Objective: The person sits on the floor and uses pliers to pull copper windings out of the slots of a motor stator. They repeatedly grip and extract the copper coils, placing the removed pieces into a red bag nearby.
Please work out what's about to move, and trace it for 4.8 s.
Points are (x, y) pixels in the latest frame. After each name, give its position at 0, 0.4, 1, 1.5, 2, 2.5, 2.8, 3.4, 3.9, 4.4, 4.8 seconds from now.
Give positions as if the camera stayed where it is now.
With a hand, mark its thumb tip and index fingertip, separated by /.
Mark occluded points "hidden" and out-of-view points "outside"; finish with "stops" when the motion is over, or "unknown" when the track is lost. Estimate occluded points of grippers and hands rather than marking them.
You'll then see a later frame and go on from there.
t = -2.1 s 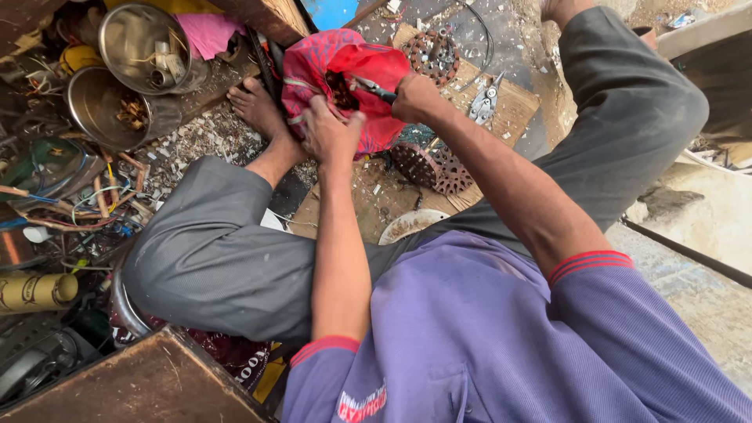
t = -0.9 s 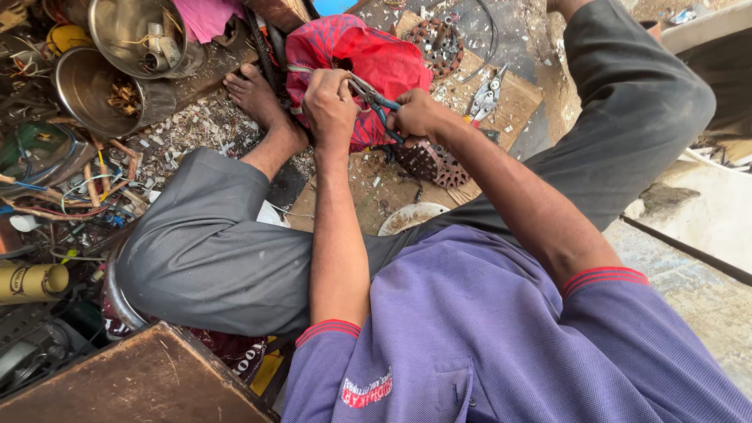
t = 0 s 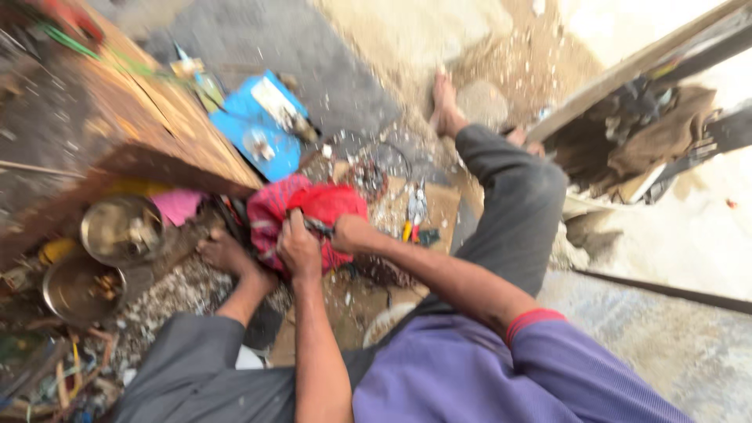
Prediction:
red cloth bag: (308, 221) (309, 222) (305, 226) (296, 232) (292, 227) (289, 230) (301, 284) (284, 260) (39, 292) hidden hidden
teal-handled pliers: (321, 229) (321, 232) (327, 231) (344, 228) (416, 220) (414, 224) stops
left hand: (300, 224)/(299, 213) (301, 231)/(301, 219) (283, 241)/(281, 235) (222, 236)/(209, 219) (210, 235)/(198, 219) (178, 241)/(164, 234) (270, 224)/(246, 204) (322, 258)/(269, 217) (194, 232)/(138, 215) (190, 209)/(156, 187) (245, 195)/(224, 174)
right hand: (337, 239)/(344, 238) (339, 247)/(342, 250) (351, 241)/(356, 247) (366, 249)/(366, 252) (420, 233)/(431, 230) (334, 203)/(340, 207) (292, 266)/(303, 263) (269, 250)/(258, 244) (426, 186)/(432, 177) (418, 206)/(421, 192) (413, 199)/(415, 183)

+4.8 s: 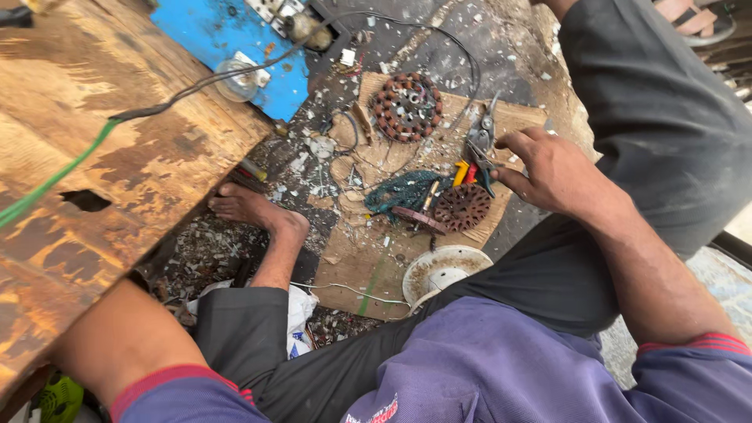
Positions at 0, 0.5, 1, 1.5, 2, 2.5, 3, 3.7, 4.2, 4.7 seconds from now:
small thin metal pin: hidden hidden hidden hidden (350, 164) (353, 164) (306, 168) (336, 181) (182, 379) hidden
left hand: (253, 168)/(217, 140) (285, 153)/(264, 132) (197, 173)/(185, 165) (341, 177)/(340, 174) (346, 177)/(336, 167) (345, 181)/(342, 167) (307, 190)/(305, 184) (335, 177)/(325, 168) (181, 390)/(166, 394) outside
right hand: (496, 176)/(503, 143) (501, 169)/(514, 141) (498, 179)/(505, 147) (498, 176)/(510, 147) (495, 178)/(503, 151) (495, 179)/(503, 150) (489, 184)/(501, 156) (477, 187)/(487, 153) (402, 219)/(409, 206) (393, 222)/(423, 202)

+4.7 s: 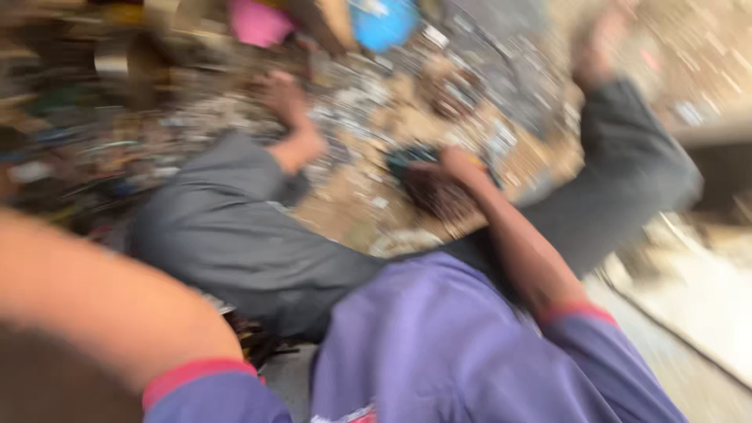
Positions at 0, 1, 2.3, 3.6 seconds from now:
rusty slotted stator with shaft: (428, 188) (464, 131) (422, 133) (420, 94)
rusty slotted stator disc: (455, 202) (455, 202) (480, 137) (511, 115)
left hand: (188, 84)/(169, 50) (436, 123)/(441, 97) (389, 117)/(389, 97) (415, 109)/(413, 112)
right hand: (414, 167)/(441, 165) (485, 136)/(479, 128) (508, 140)/(520, 132) (512, 116)/(528, 111)

